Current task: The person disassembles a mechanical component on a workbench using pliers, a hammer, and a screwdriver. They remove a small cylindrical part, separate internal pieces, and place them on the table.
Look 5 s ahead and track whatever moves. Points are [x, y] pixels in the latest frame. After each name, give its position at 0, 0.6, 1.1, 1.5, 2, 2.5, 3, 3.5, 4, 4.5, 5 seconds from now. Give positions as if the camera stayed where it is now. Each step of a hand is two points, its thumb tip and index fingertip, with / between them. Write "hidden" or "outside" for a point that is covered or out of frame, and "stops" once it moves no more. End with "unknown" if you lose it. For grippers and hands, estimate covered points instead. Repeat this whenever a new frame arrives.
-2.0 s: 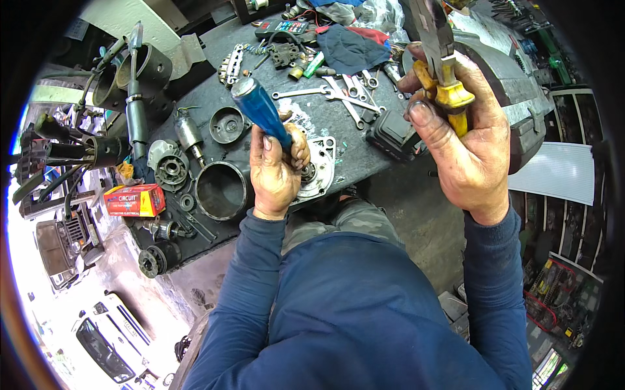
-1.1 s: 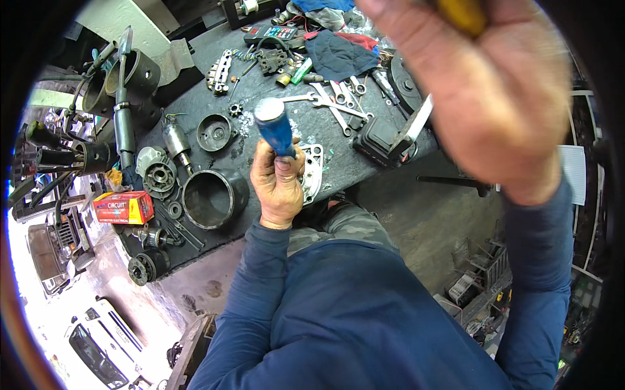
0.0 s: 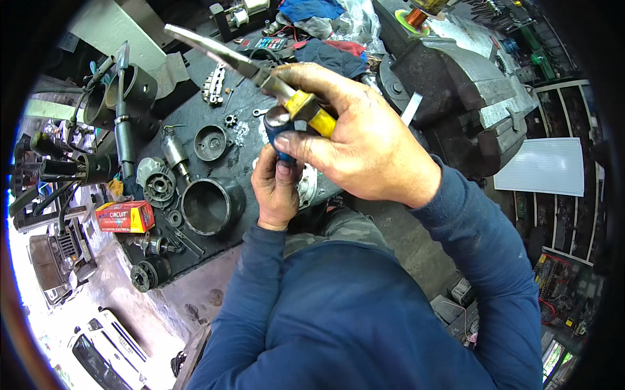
blue-handled screwdriver: [282, 139] [293, 142] [317, 143] [291, 127] [281, 128] [290, 131] [299, 131] [323, 148] [326, 154] [311, 149] [298, 143]
yellow-handled long-nose pliers: [276, 88] [306, 97] [378, 100] [317, 80] [396, 61] [456, 39] [356, 61] [378, 92] [385, 109] [334, 91] [395, 94]
left hand: [282, 166]/[287, 139] [290, 196]/[287, 176] [301, 194]/[282, 174] [283, 142]/[303, 127] [275, 136]/[299, 121] [280, 153]/[301, 143] [288, 155]/[307, 148] [275, 207]/[287, 169] [299, 196]/[285, 170] [299, 148]/[323, 134] [281, 150]/[315, 136]
right hand: [289, 138]/[276, 84] [299, 142]/[291, 80] [331, 142]/[350, 85] [305, 133]/[304, 70] [386, 93]/[379, 13] [365, 101]/[326, 58] [343, 109]/[348, 38] [339, 136]/[355, 76] [341, 153]/[356, 92] [315, 141]/[317, 78] [383, 124]/[374, 55]

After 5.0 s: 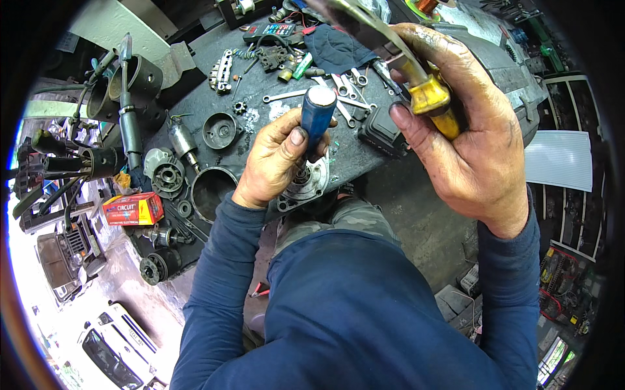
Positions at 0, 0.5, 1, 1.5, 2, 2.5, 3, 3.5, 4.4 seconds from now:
blue-handled screwdriver: [313, 127] [314, 131] [309, 124] [313, 132] [190, 146] [284, 178] [282, 172] [253, 159] [288, 124]
yellow-handled long-nose pliers: [417, 76] [485, 70] [453, 59] [361, 60] [402, 151] [370, 167] [367, 167] [376, 166] [447, 110]
left hand: [296, 134]/[330, 120] [299, 145]/[328, 124] [298, 142]/[325, 122] [298, 146]/[325, 127] [231, 154]/[221, 132] [303, 190]/[291, 177] [307, 192]/[289, 183] [247, 180]/[262, 149] [276, 136]/[301, 115]
right hand: [404, 107]/[395, 36] [424, 100]/[399, 35] [441, 92]/[441, 20] [414, 114]/[372, 49] [394, 189]/[397, 150] [376, 196]/[373, 162] [373, 196]/[368, 161] [381, 194]/[377, 158] [436, 147]/[431, 82]

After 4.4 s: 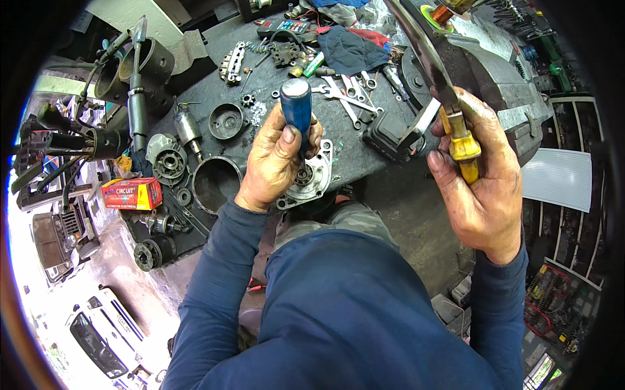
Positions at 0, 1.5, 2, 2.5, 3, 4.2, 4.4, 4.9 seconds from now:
blue-handled screwdriver: [298, 119] [273, 177] [256, 128] [295, 129] [312, 144] [270, 161] [278, 164] [196, 167]
yellow-handled long-nose pliers: [454, 119] [386, 188] [391, 157] [429, 87] [334, 107] [334, 17] [285, 34] [352, 152]
left hand: [285, 130]/[310, 112] [301, 195]/[284, 177] [237, 135]/[264, 112] [292, 152]/[300, 118] [309, 154]/[312, 119] [295, 170]/[284, 146] [306, 175]/[287, 155] [237, 163]/[225, 152]
right hand: [441, 153]/[442, 90] [387, 214]/[382, 175] [391, 185]/[387, 140] [408, 118]/[400, 36] [390, 141]/[355, 87] [400, 85]/[320, 21] [379, 80]/[266, 23] [363, 181]/[341, 127]

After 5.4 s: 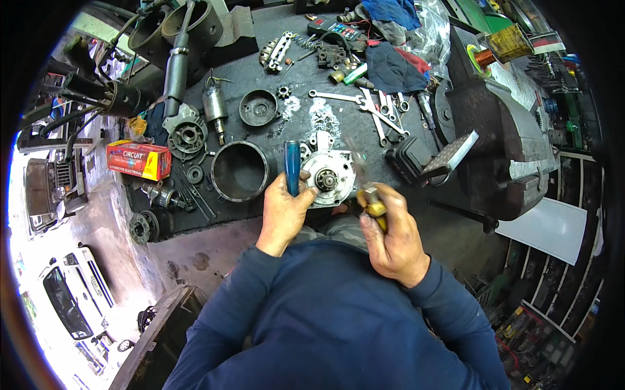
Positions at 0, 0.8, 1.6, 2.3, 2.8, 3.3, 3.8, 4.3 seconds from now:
blue-handled screwdriver: [292, 172] [325, 174] [324, 162] [330, 166] [330, 168] [323, 169] [309, 170] [312, 168]
yellow-handled long-nose pliers: [369, 195] [372, 178] [366, 143] stops
left hand: [315, 190]/[307, 180] [333, 190]/[323, 175] [332, 188]/[323, 170] [331, 184]/[324, 167] [331, 186]/[326, 171] [333, 194]/[320, 177] [328, 192]/[318, 177] [325, 191]/[319, 175]
right hand: [362, 216]/[369, 182] [370, 199]/[384, 175] [339, 187]/[344, 170] [339, 184]/[349, 174] [337, 182]/[354, 172] [358, 195]/[360, 179] [332, 187]/[328, 171] [330, 186]/[323, 171]

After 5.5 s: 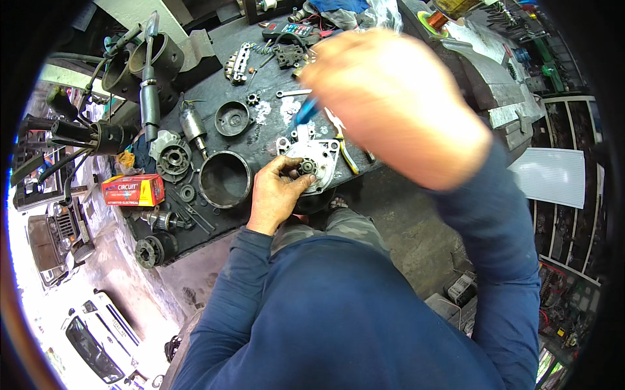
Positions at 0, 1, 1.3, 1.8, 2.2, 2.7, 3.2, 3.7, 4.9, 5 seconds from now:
blue-handled screwdriver: [308, 110] [345, 202] [344, 203] [340, 206] [340, 201] [334, 199] [344, 200] [347, 196] [344, 194] [342, 190]
left hand: [311, 180]/[301, 166] [303, 179]/[293, 163] [304, 178]/[296, 161] [308, 175]/[302, 159] [306, 173]/[301, 156] stops
right hand: [339, 104]/[336, 94] [356, 208]/[353, 210] [353, 214]/[353, 212] [345, 213]/[343, 222] [344, 207]/[344, 216] [341, 209]/[350, 213] [349, 209]/[356, 214] [352, 202]/[360, 205] [352, 204]/[363, 211] [352, 203]/[362, 210]

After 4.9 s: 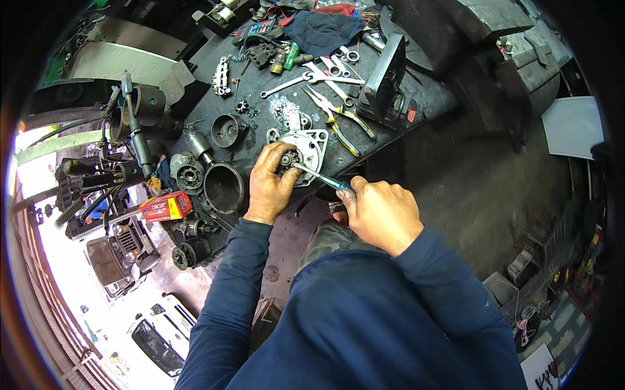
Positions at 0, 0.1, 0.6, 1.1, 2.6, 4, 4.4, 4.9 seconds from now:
blue-handled screwdriver: [335, 183] [333, 179] [332, 177] [328, 180] [342, 172] [346, 167] [348, 173] [343, 173]
right hand: [344, 193]/[362, 198] [344, 192]/[362, 197] [343, 188]/[361, 193] [339, 194]/[355, 194] [347, 181]/[362, 176] [350, 174]/[366, 169] [352, 182]/[369, 181] [348, 182]/[367, 178]

